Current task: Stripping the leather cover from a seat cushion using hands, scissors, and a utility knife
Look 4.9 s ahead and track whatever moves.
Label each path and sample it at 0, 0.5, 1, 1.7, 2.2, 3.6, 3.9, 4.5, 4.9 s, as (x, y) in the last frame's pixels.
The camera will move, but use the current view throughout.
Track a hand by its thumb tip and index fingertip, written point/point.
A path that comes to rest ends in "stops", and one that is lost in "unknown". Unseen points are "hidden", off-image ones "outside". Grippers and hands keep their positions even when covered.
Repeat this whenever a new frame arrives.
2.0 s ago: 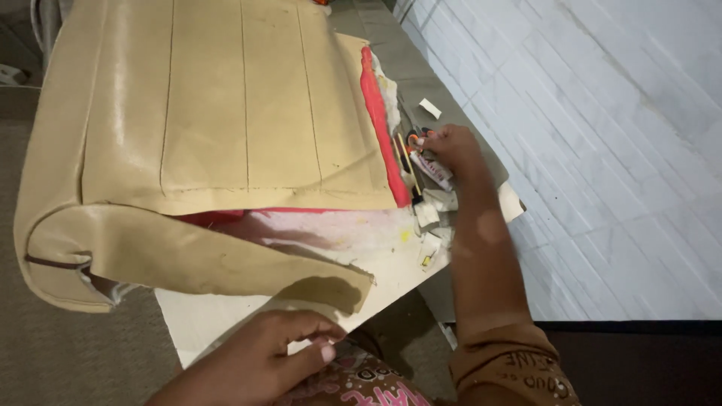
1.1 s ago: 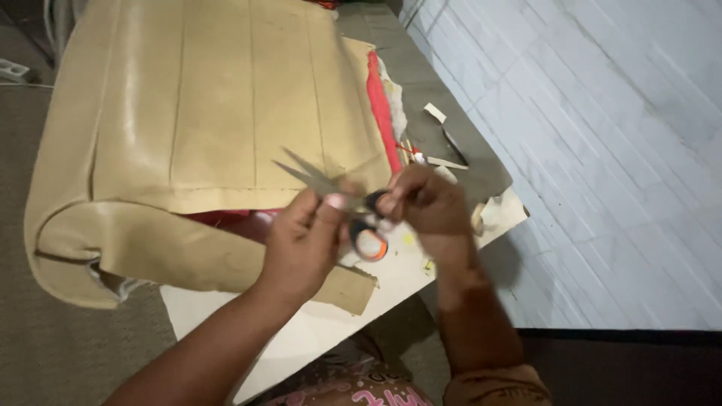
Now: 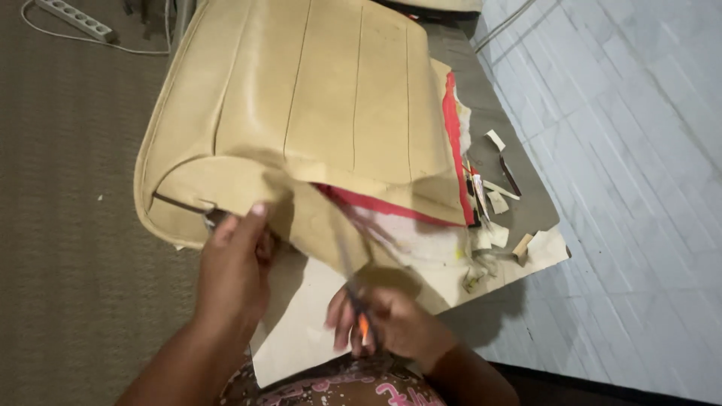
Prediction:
scissors with black and orange handles: (352, 288) (389, 230) (357, 157) (312, 134) (282, 152) (294, 172) (303, 171) (315, 183) (390, 180)
tan leather seat cushion: (310, 113) (310, 106) (297, 107) (291, 108) (290, 112) (295, 111) (295, 113) (306, 113) (307, 120)
tan leather strip offcut: hidden (354, 294) (367, 260) (360, 250) (362, 246) (364, 256) (367, 256) (369, 309) (411, 286)
left hand: (260, 206)/(276, 210) (259, 208)/(263, 207) (253, 217)/(265, 202) (269, 201)/(277, 199) (280, 197)/(271, 174) (286, 203)/(287, 185) (292, 211)/(316, 184) (294, 228)/(293, 232) (321, 226)/(329, 219)
right hand: (349, 310)/(340, 330) (406, 263)/(411, 248) (385, 181)/(384, 128) (347, 53)/(359, 87) (294, 87)/(318, 112) (317, 175)/(317, 128) (324, 157)/(334, 117) (345, 185)/(323, 132) (402, 240)/(397, 186)

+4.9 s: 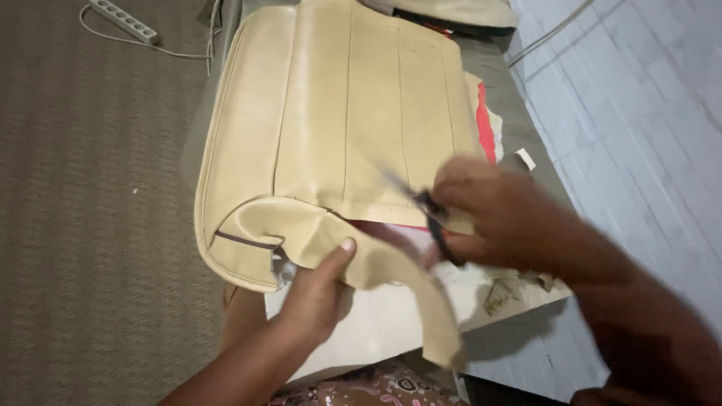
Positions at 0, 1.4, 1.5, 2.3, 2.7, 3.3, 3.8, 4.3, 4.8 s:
scissors with black and orange handles: (420, 203) (355, 292) (351, 289) (354, 272) (385, 314) (474, 326) (559, 287) (425, 305) (412, 274)
tan leather seat cushion: (338, 138) (340, 148) (341, 147) (345, 137) (340, 149) (359, 153) (374, 155) (359, 144) (360, 143)
tan leather strip offcut: (434, 310) (436, 230) (438, 229) (433, 237) (462, 233) (519, 226) (616, 214) (472, 174) (472, 180)
left hand: (346, 241)/(354, 234) (406, 236)/(434, 217) (405, 238)/(432, 219) (403, 277)/(407, 254) outside (403, 240)/(371, 234) (413, 194)/(413, 191) (392, 183)/(420, 166) (390, 208)/(430, 170)
right hand: (429, 265)/(426, 208) outside/(374, 403) outside/(369, 401) (329, 336)/(332, 339) (389, 349)/(389, 361) (483, 357)/(443, 338) (601, 296)/(559, 226) (421, 347)/(416, 338) (406, 316)/(412, 315)

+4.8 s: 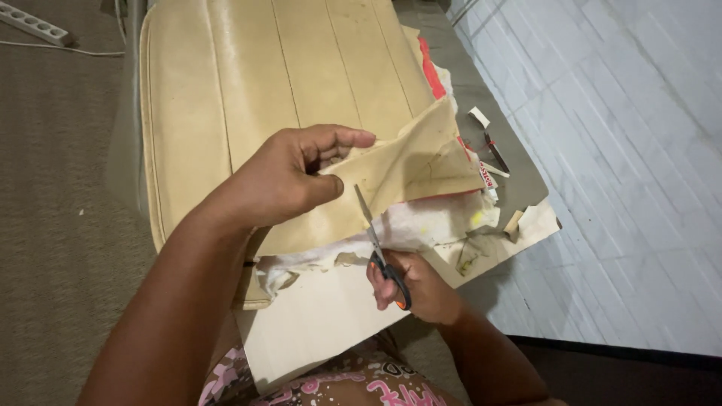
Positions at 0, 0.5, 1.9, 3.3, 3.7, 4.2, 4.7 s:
scissors with black and orange handles: (378, 250) (377, 243) (362, 223) (372, 305) (320, 279) (318, 279) (336, 287)
tan leather strip offcut: (417, 147) (414, 150) (416, 131) (490, 152) stops
left hand: (340, 188)/(375, 142) (345, 198)/(379, 150) (340, 214)/(370, 193) (322, 195)/(298, 205) (354, 200)/(320, 203) (358, 204)/(339, 204) (329, 214)/(319, 204)
right hand: (377, 293)/(384, 291) (377, 284)/(377, 285) (376, 255)/(353, 266) (363, 336)/(370, 306) (309, 325)/(338, 313) (303, 315)/(325, 315) (324, 336)/(353, 311)

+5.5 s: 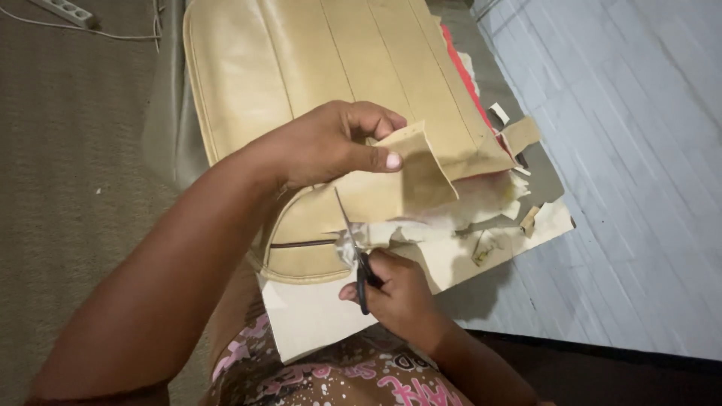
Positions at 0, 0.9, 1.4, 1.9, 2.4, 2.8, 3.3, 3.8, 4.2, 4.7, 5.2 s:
scissors with black and orange handles: (359, 254) (359, 272) (356, 267) (410, 261) (375, 265) (375, 259) (380, 257) (380, 263) (380, 265) (382, 275) (388, 265)
left hand: (400, 165)/(381, 159) (320, 210)/(330, 197) (332, 202)/(331, 208) (388, 231)/(399, 190) (416, 191)/(455, 178) (418, 187)/(457, 170) (426, 191)/(465, 166) (401, 214)/(463, 194) (400, 212)/(471, 197) (401, 205)/(471, 193) (424, 200)/(469, 191)
right hand: (340, 290)/(372, 290) (348, 303)/(356, 298) (346, 310)/(346, 274) (405, 316)/(398, 299) (364, 305)/(387, 291) (363, 300)/(379, 293) (368, 290)/(386, 293) (368, 308)/(393, 288) (369, 314)/(392, 290) (368, 320)/(399, 294) (380, 315)/(389, 289)

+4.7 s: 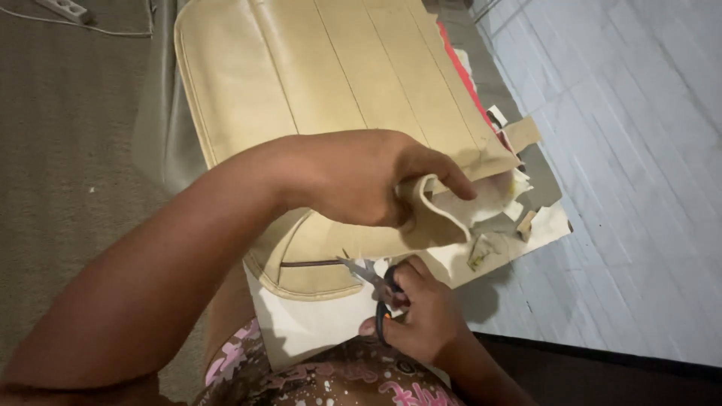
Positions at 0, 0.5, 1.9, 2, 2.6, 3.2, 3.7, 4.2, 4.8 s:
scissors with black and orange handles: (377, 282) (384, 272) (526, 173) (525, 173) (523, 165) stops
tan leather seat cushion: (336, 117) (335, 122) (337, 105) (337, 105) (330, 116) (318, 110) (319, 63) (338, 84) (340, 90)
left hand: (396, 214)/(467, 202) (419, 209)/(465, 200) (348, 205)/(368, 173) (346, 205)/(365, 169) (285, 282)/(319, 272) (240, 186)/(262, 179) (249, 21)/(239, 27) (271, 124)/(244, 94) (369, 182)/(370, 122)
right hand: (363, 326)/(394, 300) (374, 322)/(384, 295) (523, 173)/(545, 190) (520, 176)/(543, 192) (458, 101)/(463, 98) (437, 162)/(476, 136) (379, 216)/(375, 197) (437, 169)/(450, 136) (403, 155)/(404, 119)

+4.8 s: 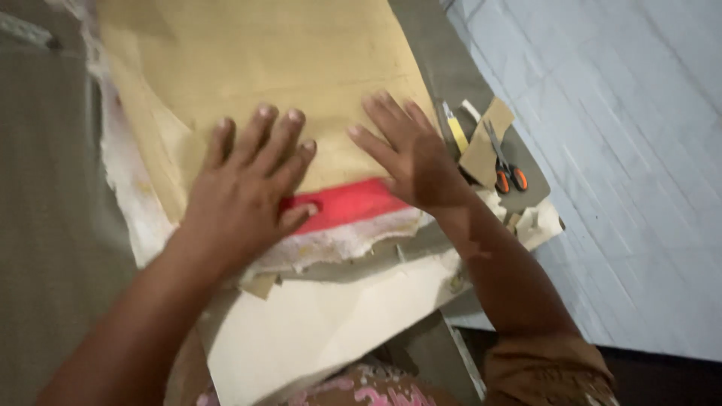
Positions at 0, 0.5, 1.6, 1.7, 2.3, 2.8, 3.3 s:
left hand: (317, 202)/(312, 134) (307, 199)/(299, 175) (301, 192)/(295, 186) (303, 194)/(295, 186) (253, 266)/(263, 215) (233, 244)/(228, 233) (246, 206)/(242, 212)
right hand: (362, 163)/(357, 124) (347, 253)/(334, 243) (330, 184)/(336, 181) (324, 187)/(332, 175) (326, 186)/(324, 170) (326, 191)/(322, 174) (326, 195)/(328, 183)

